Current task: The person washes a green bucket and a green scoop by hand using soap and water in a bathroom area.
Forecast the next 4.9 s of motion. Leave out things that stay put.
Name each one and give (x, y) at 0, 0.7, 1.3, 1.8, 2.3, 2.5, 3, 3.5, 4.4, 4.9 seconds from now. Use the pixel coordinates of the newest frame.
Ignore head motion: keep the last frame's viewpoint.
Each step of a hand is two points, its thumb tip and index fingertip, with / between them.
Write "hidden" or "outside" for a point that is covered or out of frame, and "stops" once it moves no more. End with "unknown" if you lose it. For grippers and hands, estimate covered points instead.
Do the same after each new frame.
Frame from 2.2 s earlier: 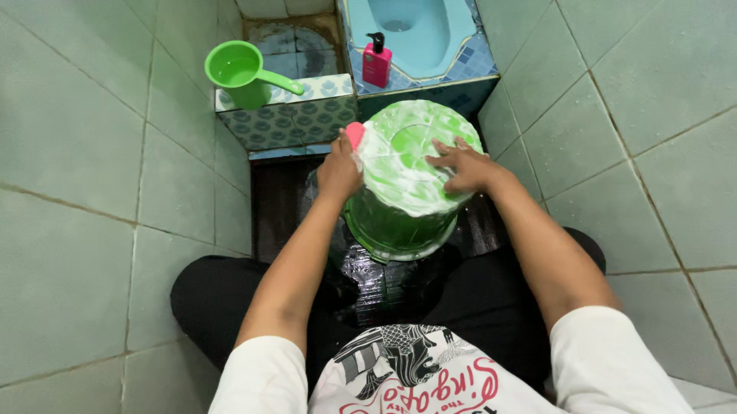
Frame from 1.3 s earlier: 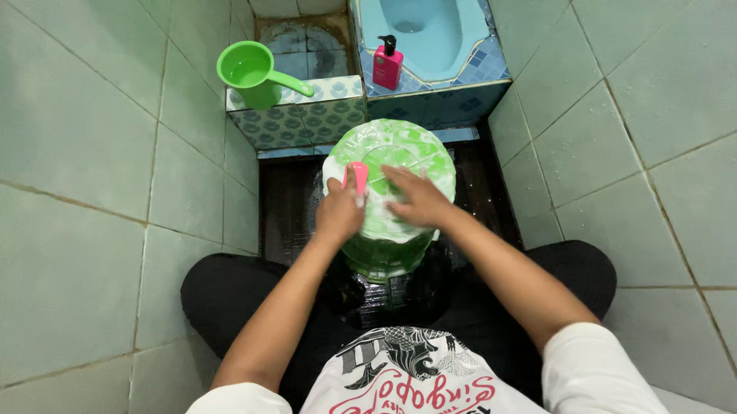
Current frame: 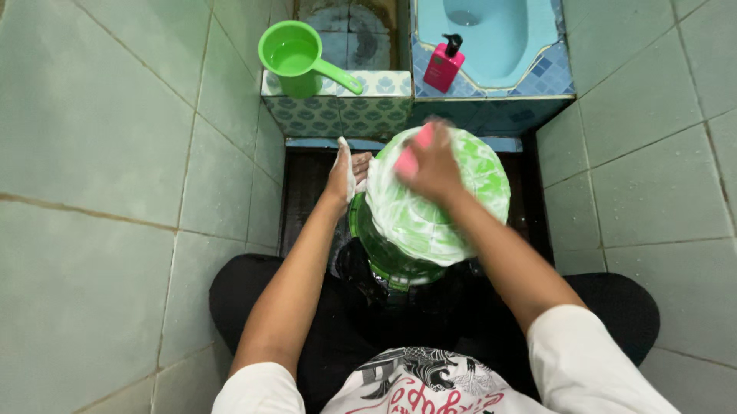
pink scrub brush: (416, 151) (419, 131) (396, 159) (424, 121) (373, 158) (401, 147) (473, 134) (476, 144) (473, 145) (448, 143)
left hand: (339, 142)/(369, 156) (340, 138)/(373, 154) (336, 139)/(368, 154) (332, 136)/(365, 152) (323, 132)/(353, 143) (329, 133)/(357, 145) (359, 143)/(375, 150) (354, 140)/(372, 151) (379, 172)/(377, 154) (382, 173)/(382, 158)
right hand: (395, 177)/(403, 146) (388, 158)/(399, 125) (381, 175)/(384, 147) (386, 145)/(406, 125) (358, 182)/(367, 150) (381, 167)/(395, 140) (436, 140)/(454, 121) (439, 149)/(454, 124) (438, 158)/(456, 129) (423, 153)/(438, 126)

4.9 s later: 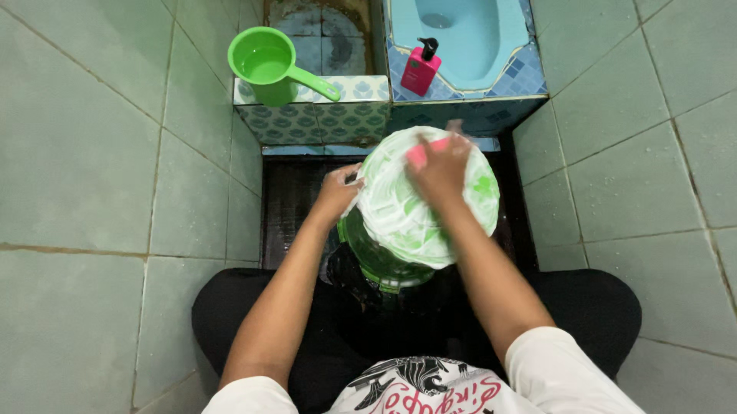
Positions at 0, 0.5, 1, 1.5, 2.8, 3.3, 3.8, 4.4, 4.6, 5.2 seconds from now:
green plastic bucket: (419, 207) (421, 212) (427, 213) (433, 208) (434, 208) (433, 209) (431, 209) (429, 207) (430, 210) (434, 204)
pink scrub brush: (428, 152) (407, 185) (411, 221) (433, 220) (420, 210) (428, 222) (425, 221) (469, 181) (418, 149) (388, 170)
left hand: (363, 184)/(362, 169) (365, 183)/(361, 158) (371, 199)/(374, 162) (382, 164)/(376, 139) (384, 156)/(385, 152) (383, 153)/(388, 151) (381, 159)/(387, 144) (383, 150)/(388, 141) (375, 151)/(382, 146) (360, 176)/(368, 167)
right hand: (404, 163)/(417, 136) (390, 202)/(395, 168) (400, 230)/(405, 199) (419, 238)/(419, 207) (403, 231)/(404, 196) (410, 244)/(411, 208) (408, 242)/(409, 204) (447, 197)/(457, 163) (395, 162)/(405, 133) (371, 191)/(373, 151)

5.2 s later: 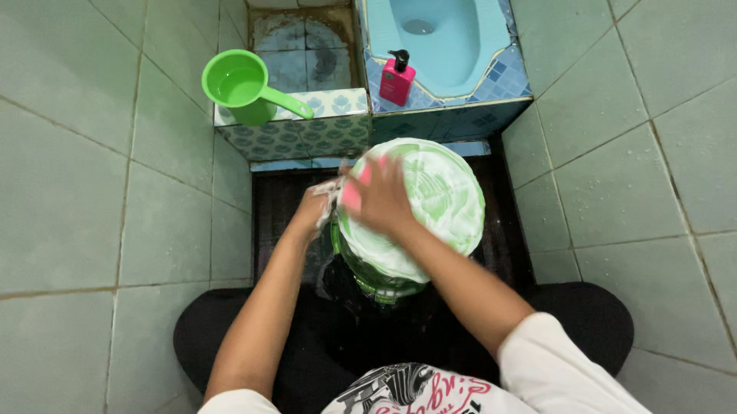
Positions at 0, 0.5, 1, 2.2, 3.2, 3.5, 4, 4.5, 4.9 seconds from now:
pink scrub brush: (360, 185) (383, 166) (401, 146) (374, 171) (417, 140) (403, 244) (368, 210) (492, 198) (372, 231)
left hand: (337, 190)/(346, 181) (340, 181)/(350, 189) (337, 174)/(350, 183) (326, 164)/(342, 176) (325, 165)/(337, 171) (322, 165)/(337, 170) (326, 168)/(341, 170) (382, 230)/(380, 215) (362, 248)/(345, 214)
right hand: (344, 207)/(344, 167) (363, 181)/(367, 146) (378, 160)/(383, 130) (358, 188)/(359, 155) (392, 156)/(400, 125) (387, 266)/(384, 231) (354, 234)/(351, 200) (473, 195)/(475, 190) (415, 207)/(374, 200)

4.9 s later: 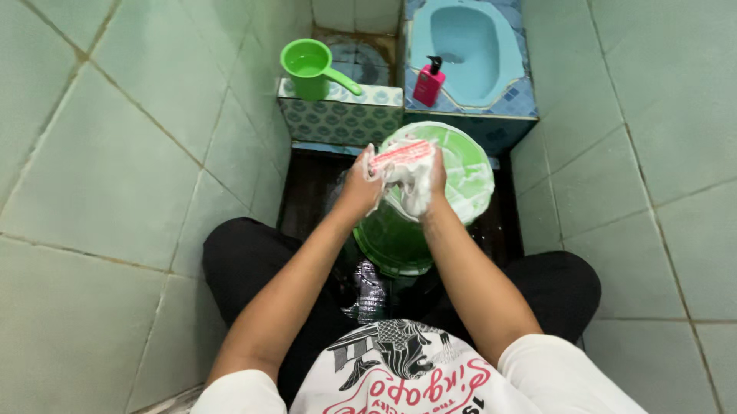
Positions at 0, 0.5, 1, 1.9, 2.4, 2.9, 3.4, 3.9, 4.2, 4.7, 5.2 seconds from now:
green plastic bucket: (424, 198) (424, 198) (424, 198) (424, 198) (424, 198) (424, 198) (424, 198) (419, 196) (417, 198) (413, 199) (444, 209)
pink scrub brush: (401, 155) (327, 142) (318, 133) (305, 122) (305, 131) (324, 166) (311, 179) (304, 171) stops
left hand: (391, 166)/(383, 141) (307, 125)/(304, 103) (308, 115)/(304, 113) (272, 90)/(265, 82) (271, 93)/(267, 90) (302, 129)/(291, 113) (304, 133)/(292, 127) (362, 143)/(351, 151) (383, 165)/(364, 166) (366, 154)/(381, 160) (398, 164)/(407, 169)
right hand: (436, 142)/(405, 136) (341, 138)/(339, 121) (299, 131)/(306, 106) (324, 95)/(331, 97) (334, 148)/(334, 136) (301, 162)/(306, 166) (311, 160)/(307, 163) (426, 146)/(439, 136) (470, 171)/(481, 177) (476, 166)/(475, 170) (521, 175)/(499, 179)

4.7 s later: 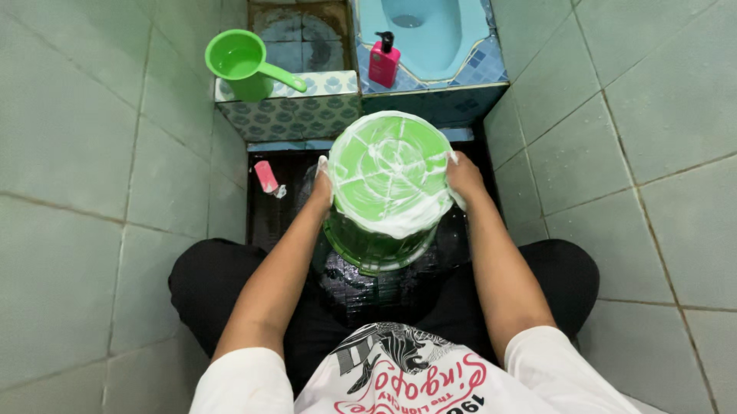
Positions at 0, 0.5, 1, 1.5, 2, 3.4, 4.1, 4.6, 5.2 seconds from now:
green plastic bucket: (387, 191) (423, 194) (415, 192) (405, 176) (436, 163) (422, 173) (434, 167) (483, 127) (527, 34)
left hand: (325, 159)/(343, 160) (363, 163)/(375, 164) (352, 163)/(368, 164) (336, 150)/(352, 151) (386, 170)/(357, 145) (355, 182)/(351, 177) (347, 184)/(356, 191) (360, 158)/(379, 160) (391, 90)/(414, 86)
right hand: (446, 157)/(446, 159) (497, 158)/(474, 163) (481, 164)/(466, 161) (489, 138)/(457, 142) (529, 133)/(502, 126) (398, 130)/(408, 88) (419, 153)/(457, 107) (468, 142)/(501, 102) (529, 154)/(507, 144)

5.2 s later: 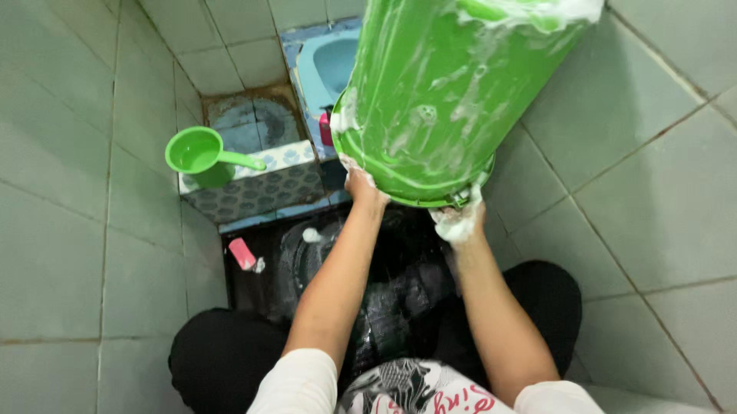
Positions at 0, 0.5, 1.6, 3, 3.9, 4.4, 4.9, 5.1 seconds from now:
green plastic bucket: (447, 90) outside (361, 18) (312, 28) stops
pink pump soap bottle: (326, 128) (326, 128) (332, 121) (271, 227) (262, 225) stops
left hand: (343, 155)/(364, 147) (329, 81)/(342, 78) (339, 128)/(325, 119) (249, 242)/(242, 244) (221, 168)/(220, 164) (222, 164)/(220, 163) (171, 156)/(155, 139) (185, 165)/(169, 156)
right hand: (476, 186)/(456, 180) (448, 69)/(434, 55) (384, 85)/(380, 87) (277, 239)/(278, 225) (256, 137)/(255, 141) (237, 134)/(240, 137) (203, 151)/(199, 150) (209, 177)/(212, 174)

